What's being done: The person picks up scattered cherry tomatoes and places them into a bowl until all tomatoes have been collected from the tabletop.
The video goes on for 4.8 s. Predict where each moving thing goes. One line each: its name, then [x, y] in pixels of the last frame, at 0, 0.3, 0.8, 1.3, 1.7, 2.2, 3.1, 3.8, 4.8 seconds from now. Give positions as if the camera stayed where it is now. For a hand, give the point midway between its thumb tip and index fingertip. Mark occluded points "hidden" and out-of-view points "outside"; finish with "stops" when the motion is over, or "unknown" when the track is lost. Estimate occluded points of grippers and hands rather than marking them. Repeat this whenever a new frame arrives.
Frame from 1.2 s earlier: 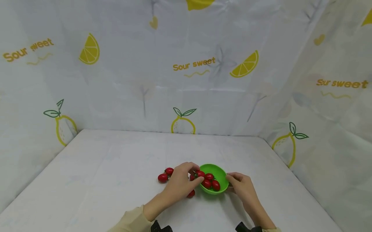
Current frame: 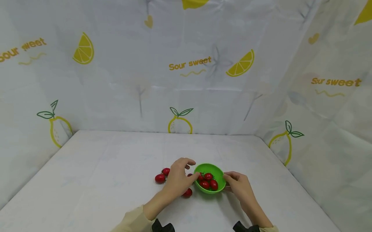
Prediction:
left hand: [202, 170] [191, 173] [187, 185] [189, 188] [189, 190] [189, 191] [191, 194] stops

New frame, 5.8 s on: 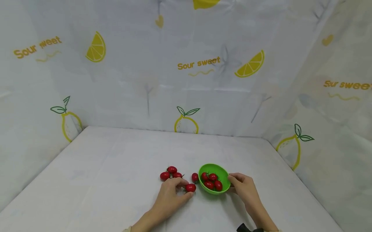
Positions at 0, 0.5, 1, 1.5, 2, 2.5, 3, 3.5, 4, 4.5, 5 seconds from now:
red cherry tomato: [191, 188] [191, 187] [190, 186] [190, 182] [197, 174] [202, 172] [206, 176] [207, 181] [208, 183] stops
left hand: [196, 191] [196, 191] [196, 189] [196, 184] [202, 176] [208, 174] [212, 178] [213, 182] [213, 182] [208, 176] [173, 171]

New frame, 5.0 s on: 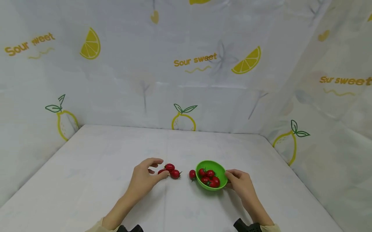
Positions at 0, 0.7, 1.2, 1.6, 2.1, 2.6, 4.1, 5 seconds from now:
left hand: [170, 169] [167, 170] [167, 172] [167, 173] [168, 175] stops

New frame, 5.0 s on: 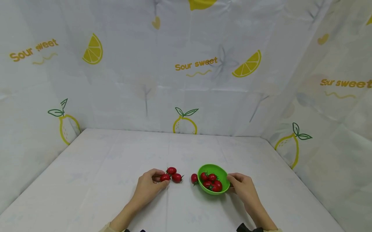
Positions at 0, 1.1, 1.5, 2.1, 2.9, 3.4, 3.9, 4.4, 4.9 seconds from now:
red cherry tomato: hidden [165, 178] [168, 174] [185, 166] [201, 174] [202, 175] [202, 175] [203, 176] [204, 178]

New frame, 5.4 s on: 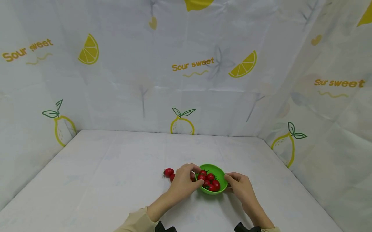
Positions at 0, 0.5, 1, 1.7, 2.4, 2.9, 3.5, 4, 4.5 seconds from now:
left hand: [207, 177] [207, 177] [204, 175] [180, 165] [176, 166] [176, 167] [175, 169] [176, 173] [177, 174]

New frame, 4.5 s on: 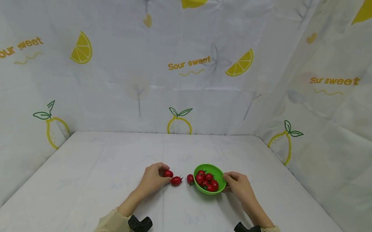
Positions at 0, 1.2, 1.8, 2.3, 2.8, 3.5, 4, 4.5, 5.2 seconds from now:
red cherry tomato: [168, 174] [168, 168] [170, 167] [172, 167] [175, 167] [178, 167] [187, 167] [194, 169] [199, 173]
left hand: [174, 175] [174, 170] [177, 168] [179, 168] [182, 168] [185, 168] [193, 169] [201, 170] [206, 173]

